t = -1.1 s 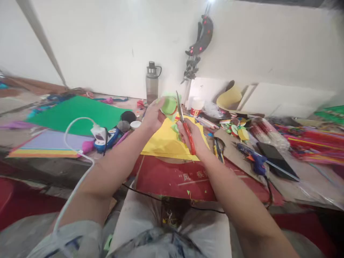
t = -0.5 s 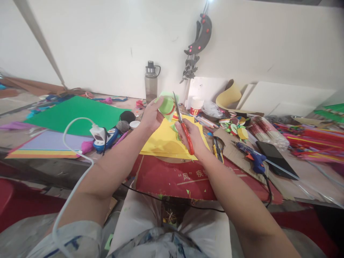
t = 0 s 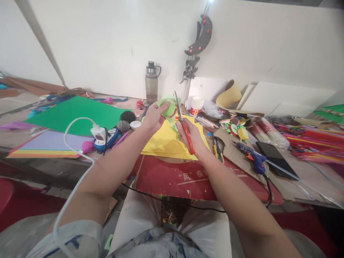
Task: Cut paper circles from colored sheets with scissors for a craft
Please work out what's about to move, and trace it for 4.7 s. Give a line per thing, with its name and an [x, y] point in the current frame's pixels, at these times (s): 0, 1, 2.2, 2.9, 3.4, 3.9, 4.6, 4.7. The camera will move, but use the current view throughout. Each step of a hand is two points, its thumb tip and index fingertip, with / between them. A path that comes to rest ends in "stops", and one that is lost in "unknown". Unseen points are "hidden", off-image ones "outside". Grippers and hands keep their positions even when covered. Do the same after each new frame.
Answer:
left hand: [175, 100]/[170, 101] [175, 101]/[171, 101] [171, 101]/[168, 103] [171, 101]/[168, 102] [176, 106]/[171, 104] [175, 108]/[171, 105] stops

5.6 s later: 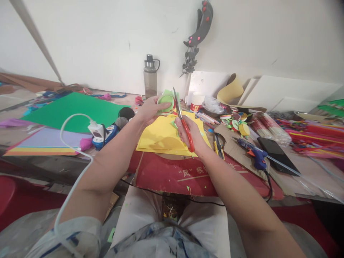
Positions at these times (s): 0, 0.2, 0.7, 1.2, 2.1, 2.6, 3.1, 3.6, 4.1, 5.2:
light green paper with round template: [166, 101] [166, 101] [163, 101] [172, 97] [172, 99] [173, 99] [172, 99] [169, 99] [169, 99] [168, 102]
left hand: [175, 106]/[171, 103] [175, 106]/[170, 104] [171, 104]/[166, 103] [170, 94]/[169, 98] [174, 100]/[169, 100] [175, 100]/[170, 100] [175, 99]/[168, 100] [171, 96]/[167, 97] [175, 99]/[170, 101] [174, 101]/[167, 102]

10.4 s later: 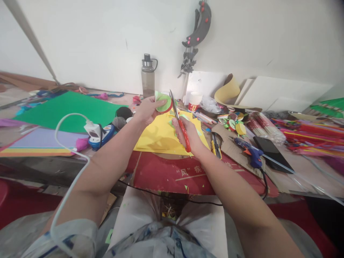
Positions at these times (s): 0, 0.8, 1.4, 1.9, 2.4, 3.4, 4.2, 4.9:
left hand: [170, 99]/[165, 101] [172, 102]/[166, 102] [170, 102]/[164, 102] [168, 99]/[164, 99] [174, 102]/[167, 102] [176, 104]/[167, 102] stops
right hand: [170, 117]/[178, 128] [169, 117]/[178, 128] [168, 119]/[176, 129] [169, 116]/[176, 126] [169, 117]/[173, 123] [170, 117]/[178, 127] stops

